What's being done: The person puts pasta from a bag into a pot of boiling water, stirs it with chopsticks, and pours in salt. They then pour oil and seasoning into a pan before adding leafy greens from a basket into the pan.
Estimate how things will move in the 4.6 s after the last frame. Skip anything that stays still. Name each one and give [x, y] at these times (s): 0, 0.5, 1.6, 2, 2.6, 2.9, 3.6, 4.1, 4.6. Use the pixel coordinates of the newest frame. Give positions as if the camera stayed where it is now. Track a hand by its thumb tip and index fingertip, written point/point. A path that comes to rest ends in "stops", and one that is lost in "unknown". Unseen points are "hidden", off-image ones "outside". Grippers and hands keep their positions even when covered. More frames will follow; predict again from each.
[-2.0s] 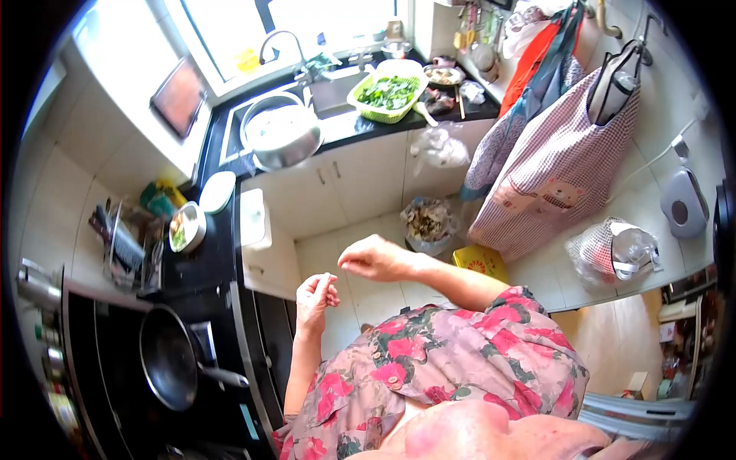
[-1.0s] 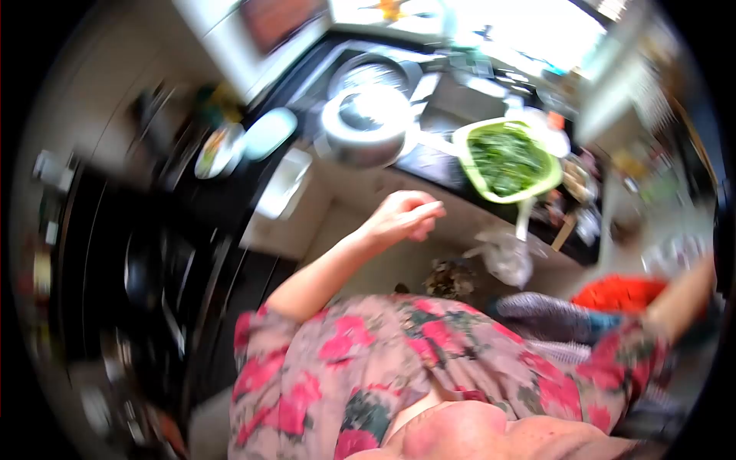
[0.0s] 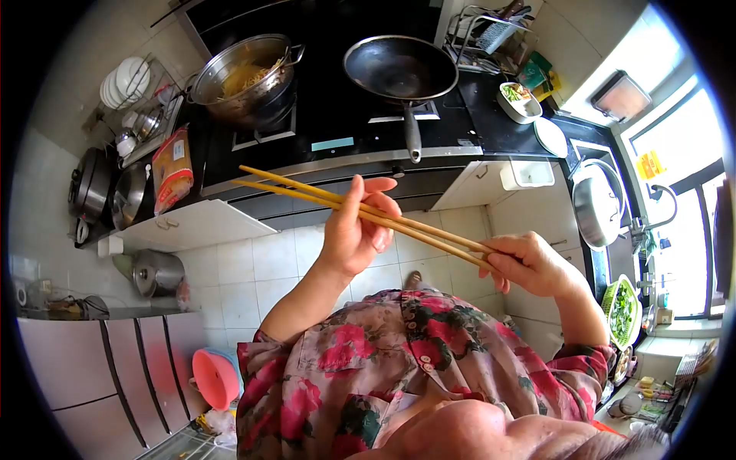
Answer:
pair of long wooden chopsticks: [366, 213] [291, 95] [271, 59] [274, 58] [249, 14] [242, 27] [257, 74] [256, 60] [242, 28]
large bunch of yellow pasta: [244, 79] [244, 79] [239, 86] [246, 82] [216, 77] [218, 81] [238, 84] [231, 79] [211, 80]
left hand: [352, 179]/[393, 181] [287, 80]/[320, 70] [170, 137]/[179, 136] [166, 134]/[176, 133] unknown
right hand: [494, 258]/[479, 252] [398, 79]/[386, 69] [284, 43]/[296, 40] [286, 57]/[293, 58] outside outside [276, 63]/[286, 61] [276, 47]/[283, 43] outside

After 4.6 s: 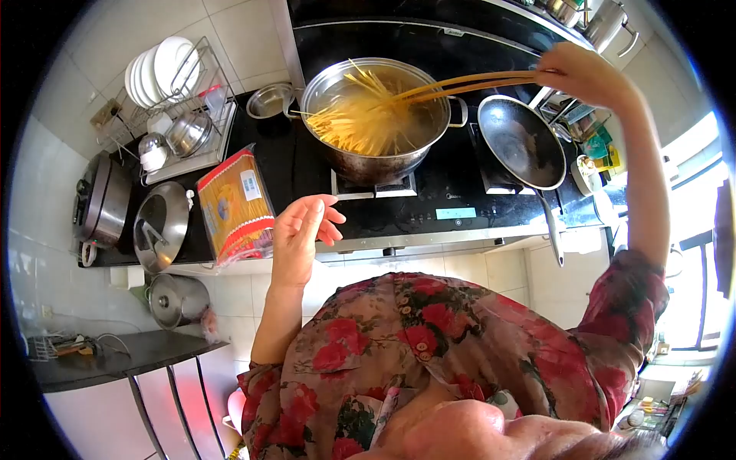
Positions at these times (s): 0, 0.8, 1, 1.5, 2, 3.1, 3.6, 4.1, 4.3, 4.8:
pair of long wooden chopsticks: [471, 83] [452, 90] [470, 83] [419, 108] [444, 119] [425, 121] [467, 84] [452, 124] [483, 101] [375, 136]
left hand: [316, 201]/[333, 200] [306, 201]/[324, 199] [328, 191]/[346, 192] [332, 200]/[349, 200] [335, 193]/[351, 192] unknown
right hand: [535, 76]/[543, 75] [510, 78]/[518, 71] [522, 77]/[527, 72] [469, 105]/[466, 104] [511, 94]/[528, 96] [469, 131]/[470, 129] [529, 92]/[542, 93] [522, 126]/[525, 126] [553, 119]/[560, 123] [469, 198]/[466, 187]

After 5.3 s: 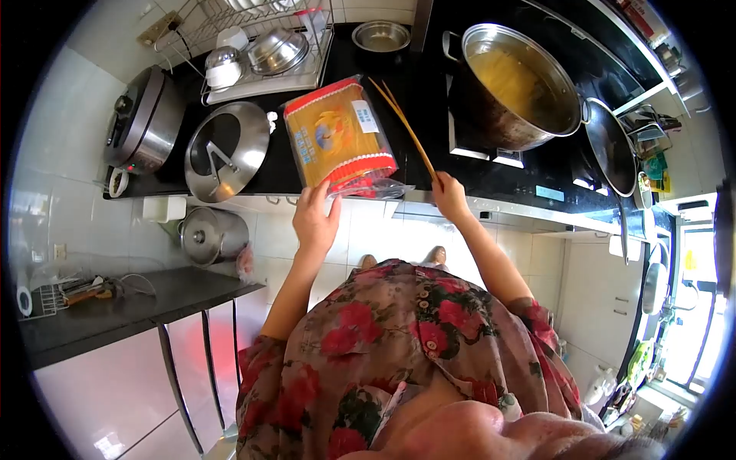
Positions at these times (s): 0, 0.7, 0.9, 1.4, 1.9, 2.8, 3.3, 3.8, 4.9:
left hand: [338, 198]/[328, 184] [346, 164]/[345, 161] [348, 165]/[346, 161] [326, 169]/[322, 160] [337, 167]/[336, 162] [442, 157]/[442, 151] [437, 187]/[437, 183] [569, 274]/[555, 273] [662, 253]/[670, 243]
right hand: [436, 181]/[436, 176] [356, 176]/[356, 175] [351, 161]/[353, 154] [345, 150]/[355, 142] [358, 173]/[357, 174] [571, 104]/[570, 118] [524, 220]/[517, 203] [574, 311]/[572, 300] [673, 235]/[668, 233]

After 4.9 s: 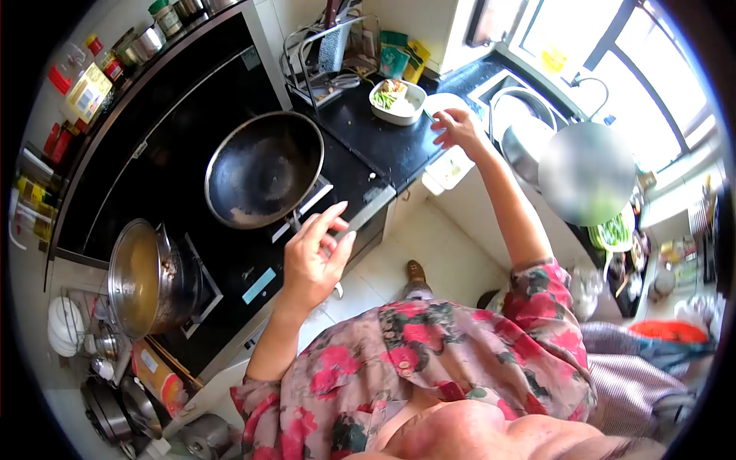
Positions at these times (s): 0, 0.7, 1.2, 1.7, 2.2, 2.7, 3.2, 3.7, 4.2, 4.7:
teal salt bag: [393, 56] [390, 54] [366, 47] [217, 365] [132, 285] [96, 255] [102, 268] [94, 285] [88, 280] [92, 267]
left hand: [349, 237]/[345, 204] [372, 147]/[356, 127] [350, 187]/[297, 172] [245, 404]/[228, 368] [154, 337]/[158, 307] [132, 323]/[146, 306] [120, 333]/[133, 324] [98, 322]/[105, 302] [101, 322]/[116, 295] [104, 326]/[121, 302]
right hand: [436, 111]/[431, 118] [397, 57]/[399, 58] [389, 26]/[382, 31] [209, 381]/[205, 346] [139, 294]/[149, 287] [92, 266]/[107, 250] [90, 269]/[105, 257] [84, 289]/[99, 281] [78, 283]/[92, 275] [82, 271]/[98, 263]

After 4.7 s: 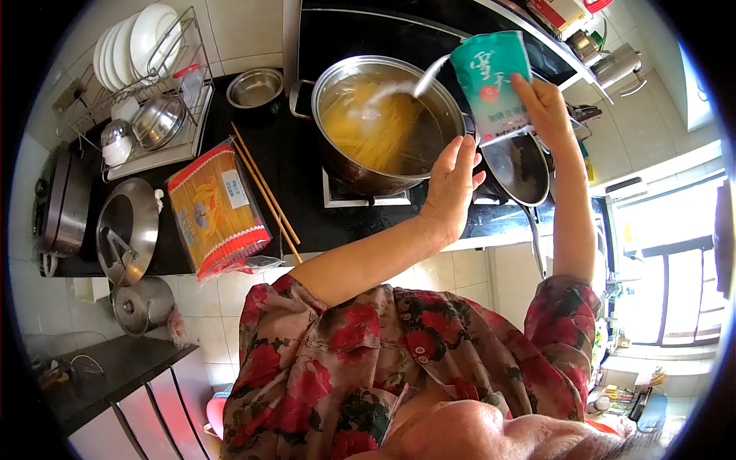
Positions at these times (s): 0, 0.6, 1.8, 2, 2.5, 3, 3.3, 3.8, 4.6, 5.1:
teal salt bag: [493, 86] [483, 81] [600, 277] [601, 293] [618, 267] [595, 170] [575, 161] stops
left hand: [466, 138]/[467, 139] [474, 154]/[475, 155] [588, 289]/[589, 274] [584, 311]/[582, 304] [594, 287]/[592, 285] [596, 232]/[591, 228] [593, 229]/[590, 223] [590, 282]/[587, 274] [366, 363]/[356, 352] [249, 307]/[252, 303]
right hand: [507, 81]/[512, 102] [500, 75]/[503, 97] [600, 297]/[601, 290] [603, 304]/[599, 303] [619, 271]/[616, 269] [598, 176]/[596, 174] [580, 166]/[584, 165] [627, 230]/[624, 220] [390, 310]/[381, 297] [243, 242]/[240, 242]

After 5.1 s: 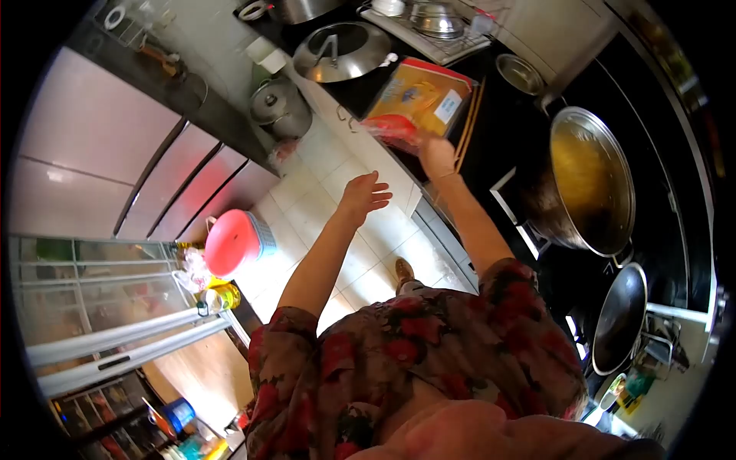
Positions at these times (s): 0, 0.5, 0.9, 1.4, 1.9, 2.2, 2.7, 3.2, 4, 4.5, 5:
red and clear pasta bag: [420, 103] [416, 106] [414, 99] [225, 257] [184, 389] [177, 419] [152, 436] [127, 416] [110, 379] [104, 367] [111, 360]
left hand: [375, 171]/[376, 176] [360, 136]/[344, 137] [367, 117]/[369, 121] [174, 296]/[183, 295] [204, 392]/[188, 399] [193, 417]/[190, 423] [160, 443]/[160, 445] [132, 421]/[132, 422] [106, 382]/[105, 382] [102, 370]/[101, 372] [109, 368]/[111, 368]
right hand: [421, 138]/[419, 136] [421, 148]/[444, 128] [422, 104]/[419, 104] [188, 238]/[190, 239] [155, 404]/[156, 405] [148, 411]/[152, 415] [136, 428]/[140, 427] [116, 407]/[119, 413] [107, 380]/[107, 377] [102, 365]/[104, 367] [108, 361]/[109, 361]

